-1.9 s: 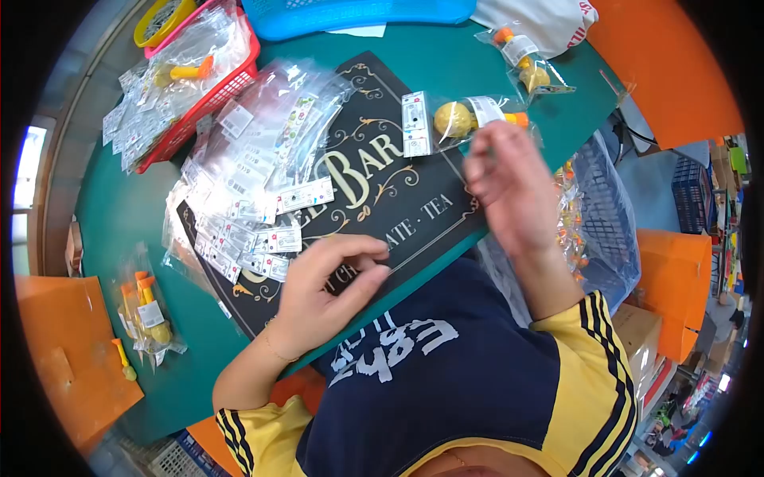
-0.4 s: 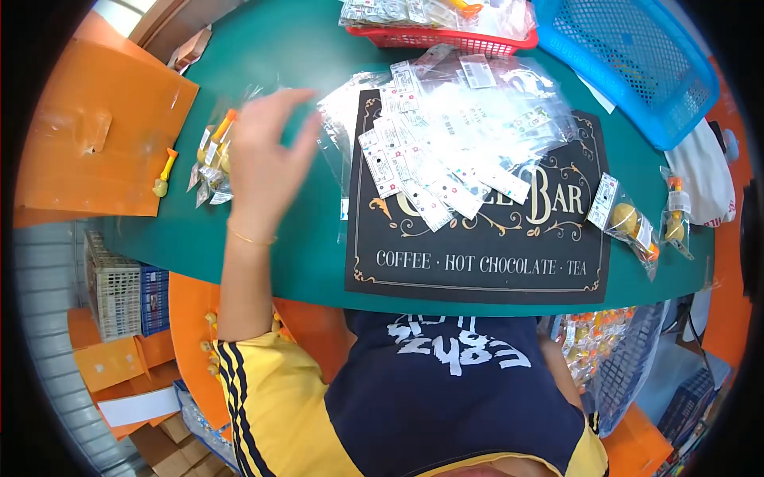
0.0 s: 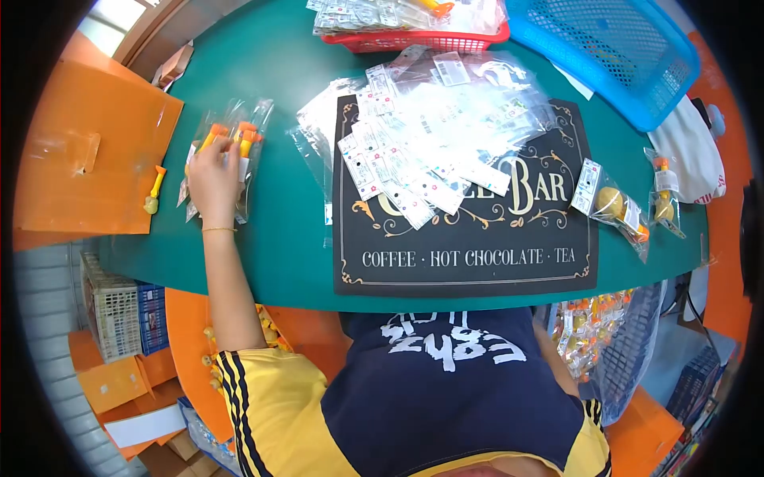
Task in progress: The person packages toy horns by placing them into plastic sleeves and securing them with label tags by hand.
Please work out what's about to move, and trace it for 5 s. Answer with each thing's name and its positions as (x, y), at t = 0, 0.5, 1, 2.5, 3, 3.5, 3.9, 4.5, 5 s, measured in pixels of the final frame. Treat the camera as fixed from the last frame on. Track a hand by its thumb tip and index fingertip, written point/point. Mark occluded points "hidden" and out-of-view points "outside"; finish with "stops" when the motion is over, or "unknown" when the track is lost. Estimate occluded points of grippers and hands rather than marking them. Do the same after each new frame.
yellow toy horn in clear sleeve: (210, 155) (314, 223) (408, 242) (414, 273) (418, 276) (421, 275) (421, 274) (430, 274) (441, 271)
left hand: (237, 145)/(229, 144) (314, 190)/(311, 180) (455, 229)/(451, 223) (509, 230)/(504, 218) (500, 236)/(498, 219) (506, 223)/(500, 219) (501, 217)/(505, 214) (496, 208)/(498, 206) (507, 193)/(513, 196)
right hand: (533, 316)/(531, 310) (531, 298)/(533, 288) (540, 323)/(549, 322) (516, 225)/(521, 208) (516, 224)/(521, 207) (521, 218)/(531, 204) (525, 221)/(528, 212) (593, 239)/(594, 236) (565, 348)/(566, 341)

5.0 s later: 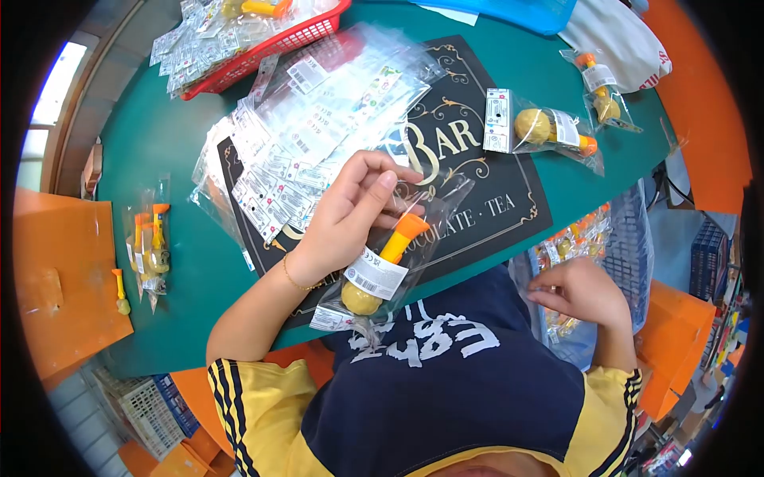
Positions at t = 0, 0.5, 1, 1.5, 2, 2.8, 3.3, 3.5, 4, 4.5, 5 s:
yellow toy horn in clear sleeve: (381, 267) (393, 268) (382, 276) (382, 278) (386, 279) (389, 284) (391, 276) (392, 280) (383, 278) (392, 275) (393, 273)
left hand: (387, 175)/(400, 174) (406, 188)/(418, 182) (408, 197)/(422, 185) (407, 192)/(421, 186) (398, 185)/(405, 176) (424, 219)/(421, 220) (416, 206)/(406, 211) (418, 208)/(406, 211) (408, 200)/(412, 199) (402, 199)/(414, 191) (393, 194)/(396, 199)
right hand: (539, 302)/(538, 294) (463, 215)/(450, 203) (442, 255)/(416, 230) (438, 239)/(415, 224) (450, 247)/(449, 238) (437, 265)/(444, 265) (450, 255)/(459, 254) (455, 232)/(453, 231) (448, 236)/(450, 235) (461, 235)/(446, 211) (467, 243)/(447, 236)

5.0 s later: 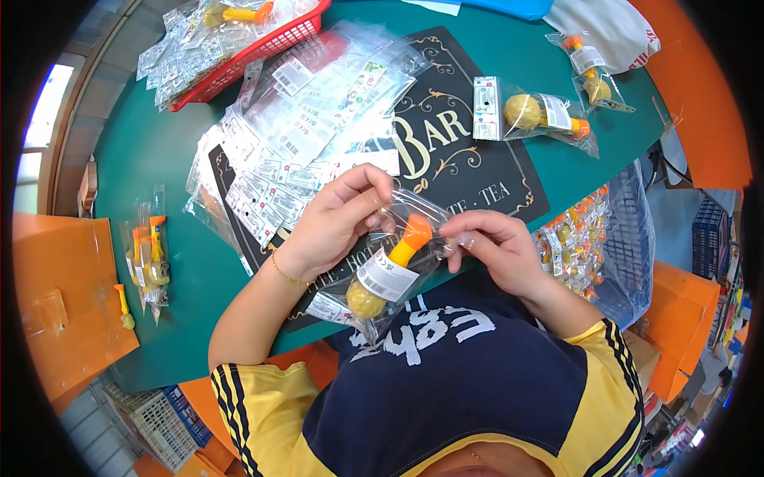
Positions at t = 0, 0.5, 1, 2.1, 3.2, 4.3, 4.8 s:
yellow toy horn in clear sleeve: (388, 270) (389, 274) (392, 276) (535, 126) (600, 153) stops
yellow toy horn in clear sleeve: (137, 258) (137, 258) (137, 258) (135, 267) (376, 219) (370, 263) (360, 275)
packaged yellow toy horn with header tag: (540, 113) (540, 113) (540, 113) (550, 86) (595, 98) stops
left hand: (384, 190)/(387, 195) (386, 202)/(392, 204) (404, 210)/(414, 200) (148, 250)/(144, 252) (367, 253)/(364, 222) (403, 281)/(389, 226) (371, 311)/(337, 247)
right hand: (462, 234)/(441, 229) (492, 226)/(510, 239) (426, 223)/(411, 199) (499, 124)/(506, 105) (415, 461)/(307, 271) (419, 250)/(398, 217) (424, 246)/(409, 226)

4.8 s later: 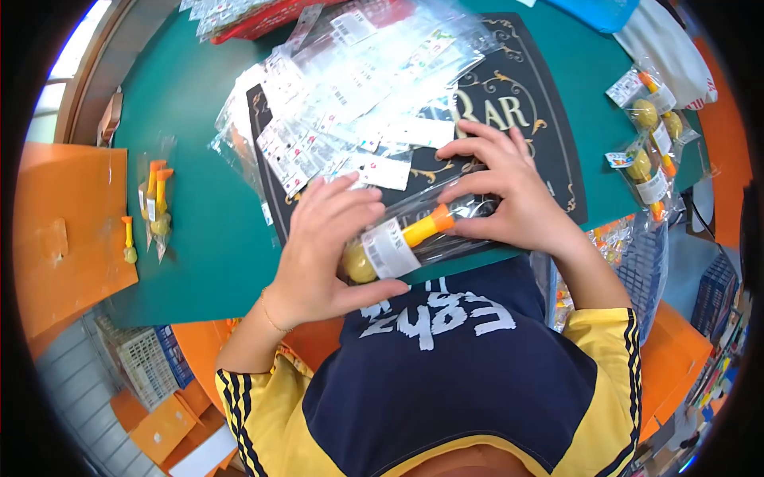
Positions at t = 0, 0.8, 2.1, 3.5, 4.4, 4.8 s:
yellow toy horn in clear sleeve: (394, 244) (400, 234) (394, 247) (419, 245) (403, 253) (402, 243)
left hand: (396, 284)/(379, 210) (430, 257)/(447, 196) (441, 166)/(447, 163) (441, 148)/(455, 145) (450, 165)/(462, 157) (425, 136)/(437, 135)
right hand: (463, 227)/(453, 204) (453, 231)/(448, 206) (473, 177)/(478, 162) (517, 190)/(511, 180) (461, 217)/(451, 209) (516, 150)/(517, 120)

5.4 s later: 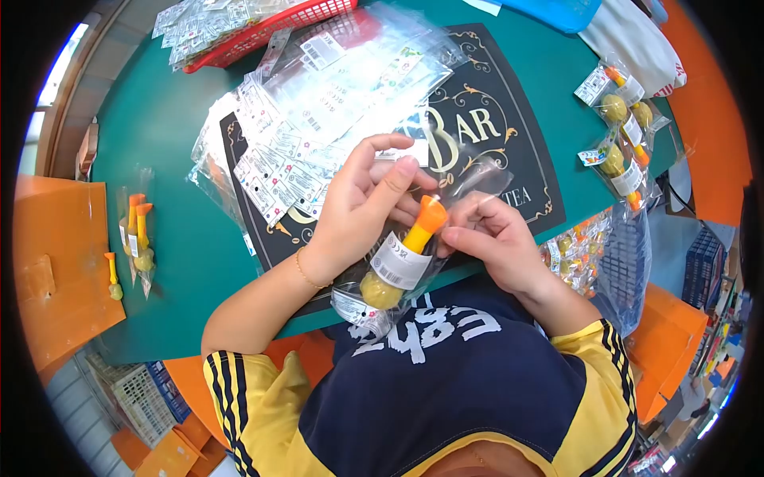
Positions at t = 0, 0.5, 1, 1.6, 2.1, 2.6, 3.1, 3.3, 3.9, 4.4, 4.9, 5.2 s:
yellow toy horn in clear sleeve: (403, 254) (412, 248) (406, 250) (425, 252) (443, 252) (423, 251) (407, 242) (409, 245) (436, 242) (457, 244) (460, 244) (532, 142)
left hand: (403, 159)/(408, 144) (405, 167)/(411, 169) (420, 177)/(425, 162) (399, 166)/(407, 170) (425, 188)/(436, 161) (406, 178)/(422, 174) (405, 172)/(401, 172) (409, 176)/(403, 175) (403, 185)/(397, 188) (408, 190)/(411, 199) (432, 205)/(421, 161) (369, 171)/(361, 128)
right hand: (452, 233)/(454, 229) (467, 203)/(464, 200) (461, 206)/(458, 204) (482, 204)/(466, 179) (500, 205)/(470, 185) (496, 203)/(471, 200) (492, 221)/(475, 233) (496, 228)/(476, 236) (469, 248)/(474, 194) (482, 229)/(476, 171) (460, 224)/(471, 173) (569, 113)/(602, 92)

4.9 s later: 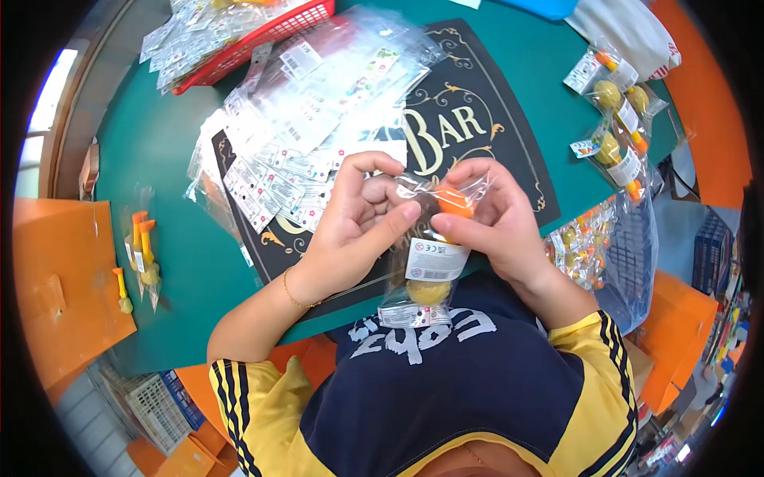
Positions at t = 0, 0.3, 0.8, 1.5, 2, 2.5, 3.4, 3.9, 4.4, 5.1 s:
yellow toy horn in clear sleeve: (437, 250) (519, 137) (576, 64) stops
yellow toy horn in clear sleeve: (138, 243) (138, 243) (134, 248) (220, 282) (344, 263) (349, 277) (362, 276) (366, 281) (375, 260) (381, 273)
left hand: (411, 211)/(398, 168) (339, 185)/(328, 142) (144, 225)/(122, 220) (224, 275)/(204, 259) (390, 281)/(357, 219) (414, 207)/(403, 193) (400, 188)/(405, 183) (404, 195)/(411, 186) (371, 165)/(380, 162) (381, 176)/(396, 169)
right hand: (440, 229)/(450, 175) (555, 103)/(590, 78) (478, 149)/(486, 107) (573, 133)/(586, 115) (434, 212)/(434, 188) (422, 208)/(425, 186) (553, 186)/(552, 176) (433, 191)/(435, 179) (593, 239)/(594, 231) (440, 254)/(427, 194)

